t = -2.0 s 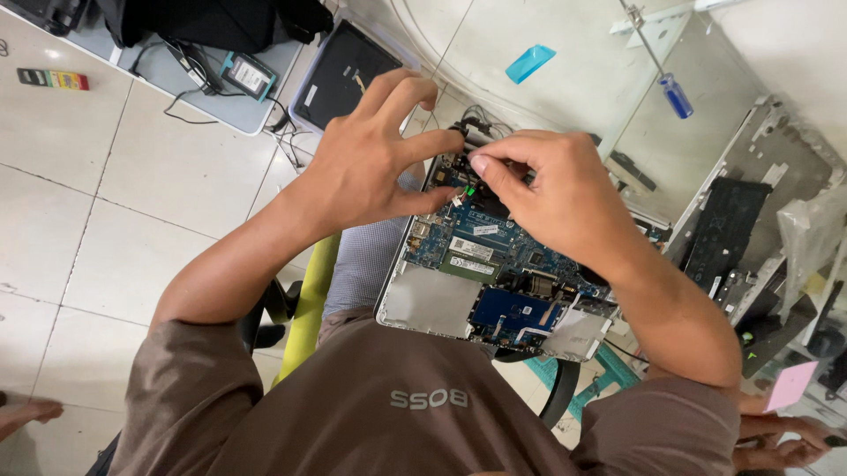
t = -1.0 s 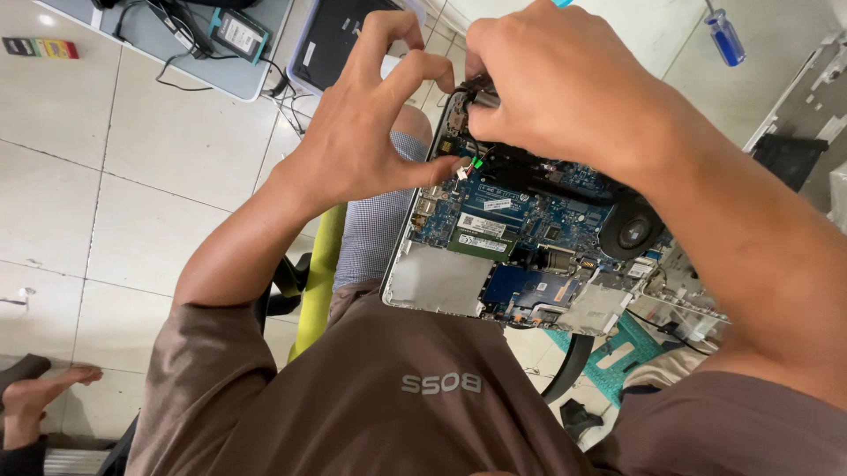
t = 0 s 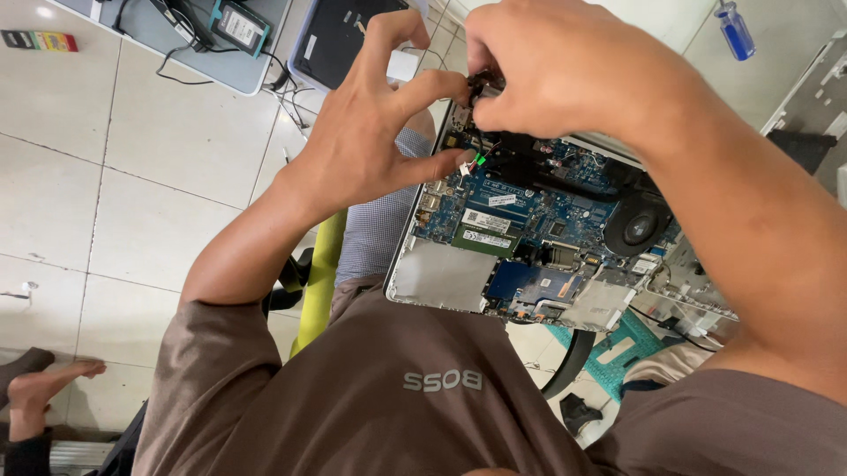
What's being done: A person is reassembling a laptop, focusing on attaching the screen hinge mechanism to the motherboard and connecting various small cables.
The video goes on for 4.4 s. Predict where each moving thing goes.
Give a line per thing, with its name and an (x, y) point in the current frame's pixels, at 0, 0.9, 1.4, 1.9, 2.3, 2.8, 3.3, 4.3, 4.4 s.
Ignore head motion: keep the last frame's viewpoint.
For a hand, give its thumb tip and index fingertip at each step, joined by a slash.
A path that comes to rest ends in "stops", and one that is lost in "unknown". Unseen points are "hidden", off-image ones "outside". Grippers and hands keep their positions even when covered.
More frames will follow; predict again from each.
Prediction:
left hand: (467, 146)/(458, 98) (465, 148)/(461, 108) (464, 149)/(462, 106) (465, 146)/(468, 118) (460, 148)/(467, 120) (470, 143)/(464, 107) (462, 145)/(471, 118) stops
right hand: (492, 109)/(491, 78) (504, 125)/(507, 131) (491, 132)/(500, 127) (496, 128)/(498, 129) (500, 129)/(498, 132) (496, 131)/(500, 129) (499, 140)/(498, 128) (489, 135)/(509, 105) (491, 134)/(505, 107)

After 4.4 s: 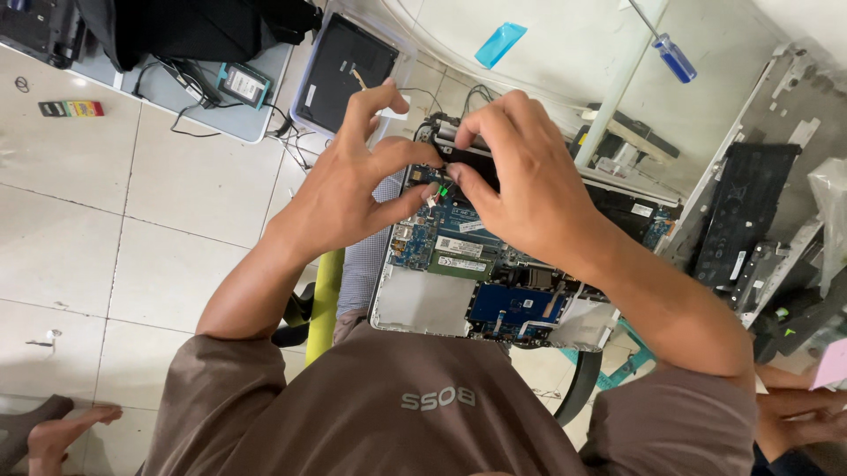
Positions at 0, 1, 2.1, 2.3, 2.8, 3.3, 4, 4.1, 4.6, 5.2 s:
left hand: (432, 186)/(435, 160) (428, 185)/(442, 161) (432, 188)/(433, 171) (432, 189)/(430, 169) (428, 189)/(441, 181) (427, 176)/(429, 177) stops
right hand: (456, 169)/(465, 145) (457, 174)/(459, 173) (456, 166)/(464, 167) (456, 162)/(462, 167) (466, 168)/(461, 170) (468, 168)/(457, 162) (465, 175)/(458, 169) (467, 174)/(461, 168) (463, 173)/(462, 170) (453, 169)/(473, 143)

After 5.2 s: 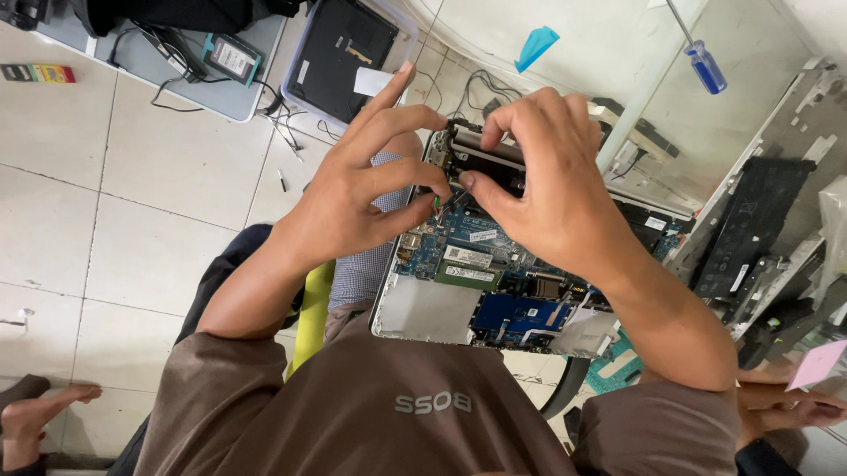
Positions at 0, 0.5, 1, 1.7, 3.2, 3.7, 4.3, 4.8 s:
open laptop with exposed motherboard: (511, 254) (511, 256) (500, 258) (489, 258) (498, 270) (497, 270) (491, 269) (489, 270)
left hand: (439, 184)/(442, 190) (437, 183)/(441, 190) (448, 192)/(428, 146) (445, 193)/(433, 145) (445, 199)/(438, 159) (443, 199)/(437, 156) (439, 198)/(440, 146) (434, 203)/(435, 145)
right hand: (466, 175)/(491, 150) (489, 159)/(488, 148) (455, 151)/(455, 147) (484, 135)/(458, 148) (525, 129)/(540, 166) (494, 138)/(505, 180) (478, 206)/(492, 220) (456, 246)/(465, 242)

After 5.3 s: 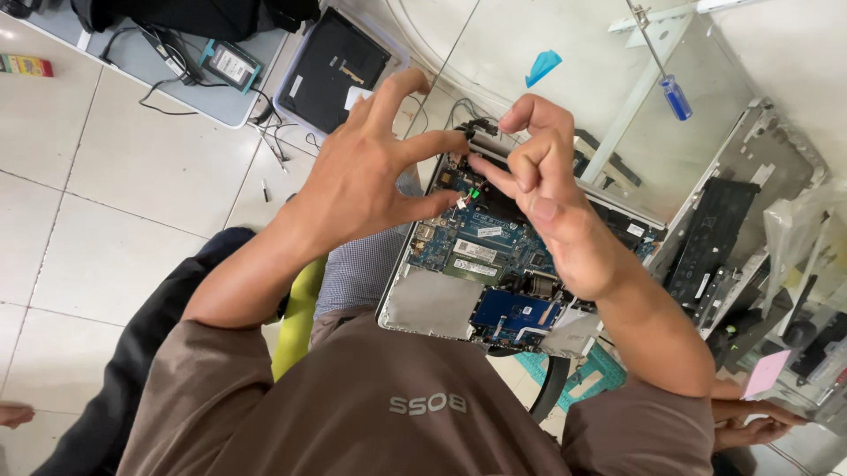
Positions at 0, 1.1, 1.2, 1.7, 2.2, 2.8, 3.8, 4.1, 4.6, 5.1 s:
left hand: (455, 192)/(461, 142) (461, 192)/(461, 137) (468, 209)/(439, 134) (460, 269)/(452, 153) (448, 292)/(462, 152) (464, 253)/(470, 149) (431, 313)/(415, 323) (433, 308)/(408, 324) (435, 310)/(411, 322) (435, 308)/(412, 317)
right hand: (535, 195)/(526, 187) (479, 156)/(493, 141) (479, 157)/(494, 141) (484, 148)/(483, 130) (478, 158)/(481, 129) (487, 158)/(487, 130) (492, 158)/(482, 130) (494, 155)/(485, 126) (504, 148)/(469, 137) (501, 149)/(473, 132)

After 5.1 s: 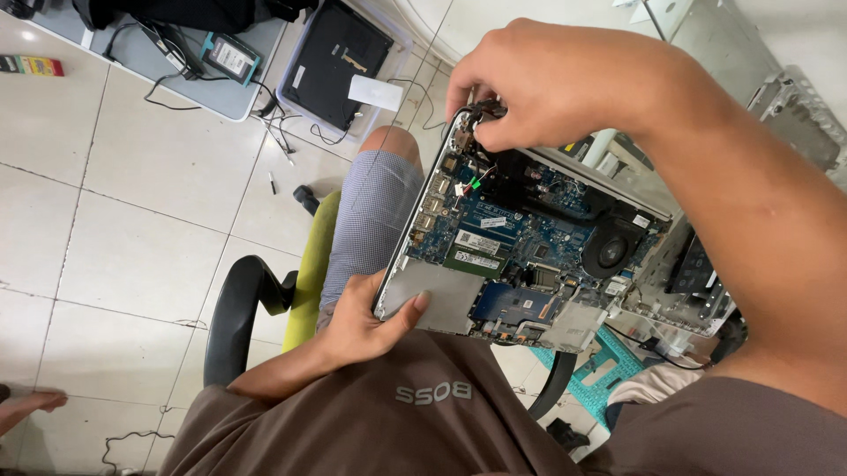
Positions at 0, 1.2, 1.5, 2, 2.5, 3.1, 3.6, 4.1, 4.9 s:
left hand: (423, 299)/(401, 309) (422, 301)/(399, 310) (423, 300)/(401, 308) (422, 300)/(397, 309) (421, 298)/(395, 307) (464, 116)/(466, 52) (471, 117)/(483, 91) (468, 118)/(483, 96) (466, 123)/(474, 101)
right hand: (484, 134)/(457, 117) (477, 131)/(462, 113) (476, 138)/(460, 122) (482, 132)/(459, 118) (479, 132)/(458, 115) (484, 124)/(467, 87) (483, 124)/(493, 134) (481, 128)/(479, 106) (482, 137)/(474, 117)

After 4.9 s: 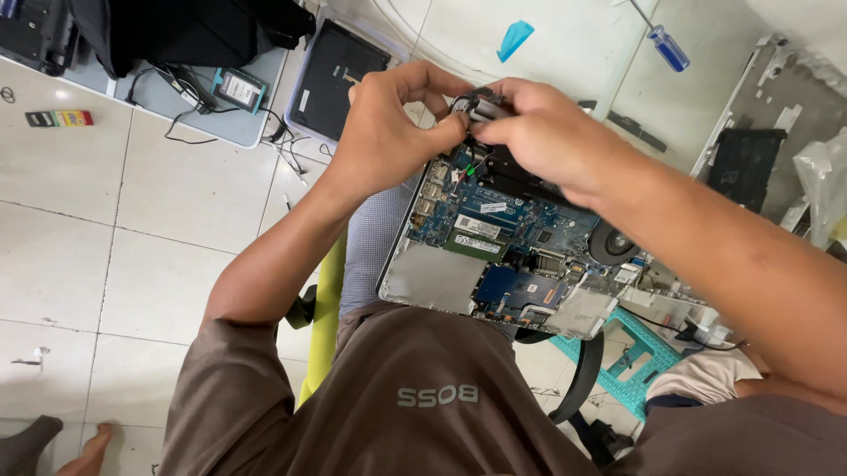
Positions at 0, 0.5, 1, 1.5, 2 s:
open laptop with exposed motherboard: (516, 230) (516, 231) (516, 231) (517, 230) (529, 214)
left hand: (461, 119)/(467, 98) (461, 121)/(466, 99) (456, 122)/(470, 95) (460, 119)/(463, 98) (465, 108)/(482, 72)
right hand: (478, 131)/(470, 113) (488, 113)/(474, 93) (486, 113)/(482, 86) (482, 118)/(510, 110) (509, 76)/(536, 77)

